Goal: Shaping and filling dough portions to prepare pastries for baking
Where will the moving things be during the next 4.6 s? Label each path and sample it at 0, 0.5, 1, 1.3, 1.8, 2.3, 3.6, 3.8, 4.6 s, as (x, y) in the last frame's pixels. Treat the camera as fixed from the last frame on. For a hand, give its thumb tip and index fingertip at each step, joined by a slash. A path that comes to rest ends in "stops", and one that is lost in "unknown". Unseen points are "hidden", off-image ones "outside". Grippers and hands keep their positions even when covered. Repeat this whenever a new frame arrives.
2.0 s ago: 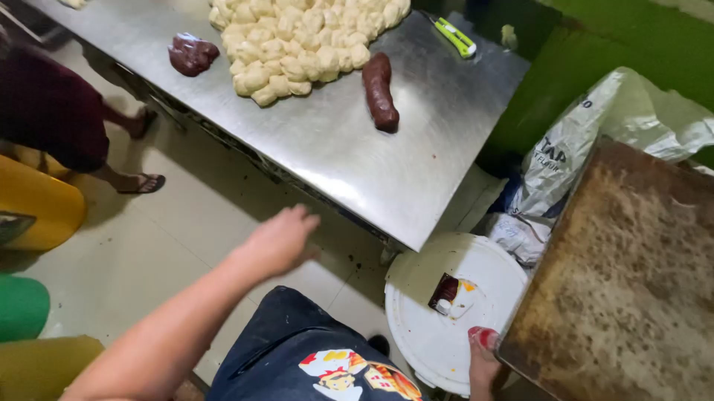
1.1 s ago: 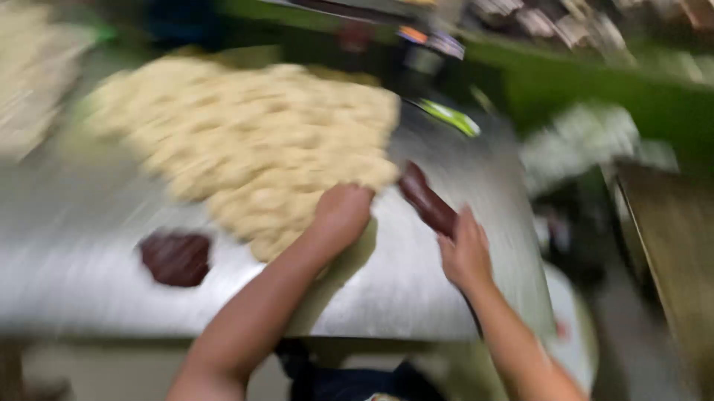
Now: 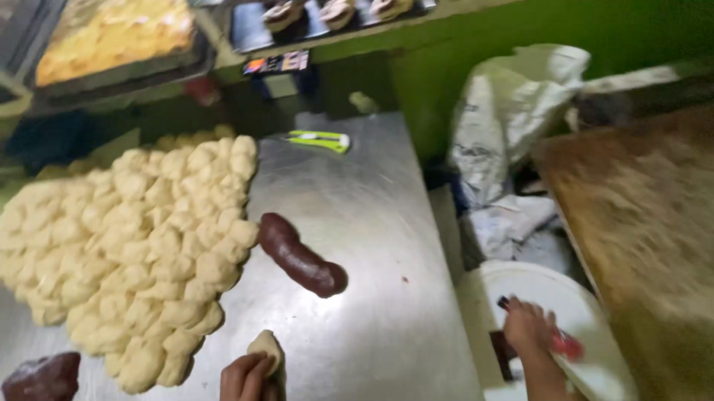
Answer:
pale dough portion: (266, 351) (265, 362) (266, 360) (265, 357) (302, 356) (305, 357) (311, 329) (294, 343) hidden
left hand: (266, 379)/(273, 362) (274, 382)/(272, 363) (277, 385)/(272, 367) (274, 370)/(272, 357) outside/(315, 377) (299, 364)/(300, 327) (313, 386)/(304, 336) outside/(292, 373) outside/(321, 382)

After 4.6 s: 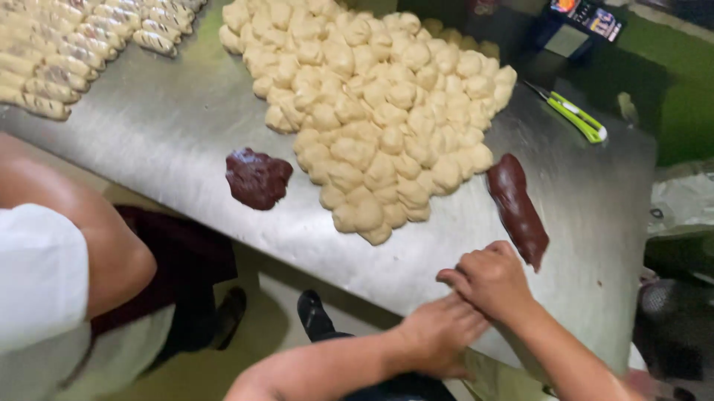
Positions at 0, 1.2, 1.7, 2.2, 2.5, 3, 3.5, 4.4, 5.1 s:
green utility knife: (576, 117) (576, 117) (576, 117) (576, 117) (576, 117) (576, 117) (576, 117) (536, 278) (469, 312)
pale dough portion: hidden (470, 294) (478, 307) (487, 320) (492, 327) (476, 308) (460, 287) (463, 258) (458, 266)
left hand: (471, 380)/(488, 317) (469, 286)/(461, 263) (463, 301)/(475, 292) (466, 303)/(478, 294) (435, 297)/(450, 269) (437, 268)/(457, 229) (424, 289)/(443, 263) (464, 248)/(457, 244) (463, 242)/(462, 243)
right hand: (438, 274)/(468, 274) (477, 287)/(484, 271) unknown

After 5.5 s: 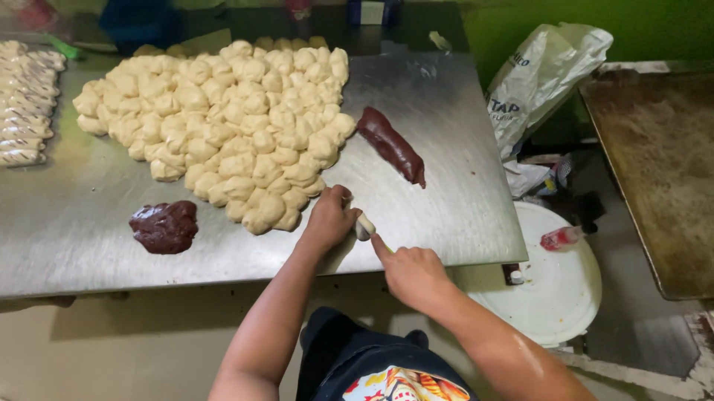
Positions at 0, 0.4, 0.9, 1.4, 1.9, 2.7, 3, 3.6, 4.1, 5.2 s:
green utility knife: (377, 244) (472, 210) (470, 200) (468, 185) (481, 203) (422, 105) (425, 94) stops
pale dough portion: (364, 226) (361, 210) (354, 198) (560, 221) outside hidden hidden hidden hidden hidden
left hand: (356, 211)/(348, 198) (373, 250)/(360, 227) (353, 212)/(361, 203) (503, 213)/(514, 212) (654, 253)/(647, 240) (328, 140)/(330, 127) (305, 45)/(307, 40) (355, 65)/(353, 65) (363, 50)/(367, 54) (384, 258)/(379, 226)
right hand: (395, 268)/(377, 240) (468, 226)/(480, 195) (470, 206)/(489, 188) (478, 206)/(472, 199) (470, 222)/(481, 195) (433, 125)/(433, 109) (400, 191)/(415, 154) (407, 194)/(427, 161) (416, 186)/(429, 153) (398, 173)/(404, 155)

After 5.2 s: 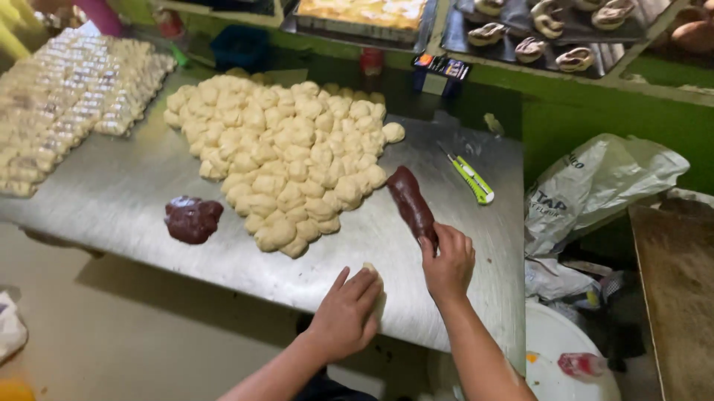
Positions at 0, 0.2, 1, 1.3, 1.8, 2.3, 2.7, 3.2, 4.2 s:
pale dough portion: (371, 275) (373, 279) (380, 284) (382, 284) (369, 288) (381, 293) (377, 285) (372, 274) (373, 307)
left hand: (376, 325)/(382, 290) (390, 335)/(387, 294) (365, 295)/(375, 269) (374, 296)/(378, 280) (360, 310)/(368, 286) (371, 312)/(371, 286) (379, 359)/(386, 312) (368, 366)/(388, 309) (359, 312)/(361, 293)
right hand: (422, 243)/(433, 227) (426, 241)/(430, 231) (388, 299)/(390, 287) (383, 309)/(391, 263) (383, 304)/(382, 289) (381, 296)/(388, 283) (365, 270)/(380, 259) (350, 237)/(370, 220) (379, 330)/(375, 300)

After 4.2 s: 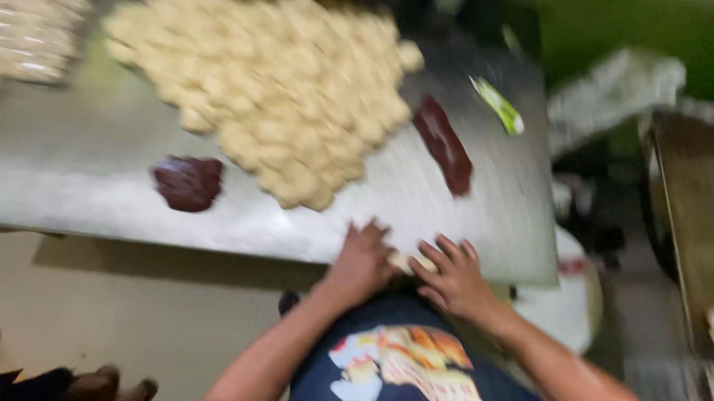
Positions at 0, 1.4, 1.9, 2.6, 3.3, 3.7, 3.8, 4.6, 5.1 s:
green utility knife: (498, 105) (445, 293) (429, 288) (466, 296) (513, 266) (496, 257) (487, 258) (488, 114) (487, 132)
pale dough portion: (411, 264) (429, 248) (419, 248) (557, 278) outside (707, 344) outside outside outside
pale dough portion: (408, 56) (408, 56) (408, 56) (408, 56) (408, 56) (408, 56) (408, 56) (392, 50) (405, 223)
left hand: (397, 272)/(395, 252) (418, 232)/(415, 235) (405, 230)/(405, 242) (415, 299)/(415, 265) (555, 304)/(563, 261) (482, 248)/(484, 222) (455, 219)/(459, 195) (393, 66)/(386, 62) (381, 221)/(400, 226)
right hand: (420, 286)/(413, 257) (449, 306)/(451, 257) (437, 311)/(431, 262) (474, 314)/(467, 269) outside (693, 308)/(668, 316) (566, 298)/(561, 278) (469, 134)/(480, 117) (440, 183)/(446, 161)

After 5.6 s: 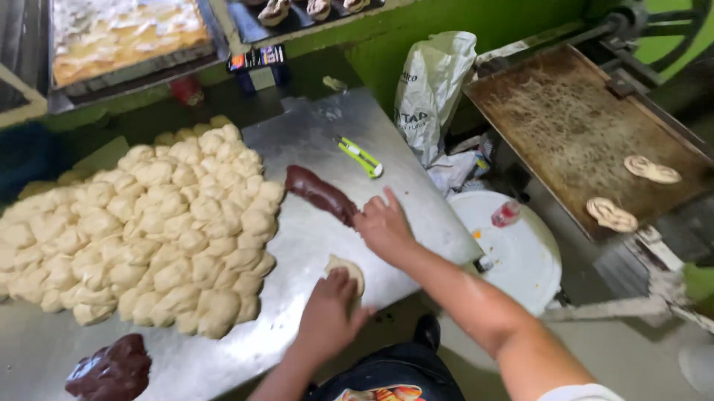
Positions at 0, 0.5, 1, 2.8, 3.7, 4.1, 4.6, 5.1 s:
green utility knife: (359, 156) (359, 156) (359, 156) (359, 156) (336, 154) (361, 190) (366, 287) (383, 299)
pale dough portion: (345, 274) (341, 276) (339, 285) (337, 278) (321, 298) (341, 286) (343, 270) (332, 275)
left hand: (367, 305)/(355, 283) (342, 282)/(328, 274) (311, 313)/(309, 300) (333, 306)/(320, 277) (333, 308)/(320, 304) (346, 289)/(329, 283) (334, 251)/(338, 257) (323, 264)/(298, 246)
right hand: (367, 224)/(363, 221) (345, 272)/(339, 244) (355, 274)/(353, 263) (343, 262)/(323, 237) (341, 170)/(334, 147) (360, 202)/(355, 174) (382, 306)/(353, 273) (408, 309)/(369, 287)

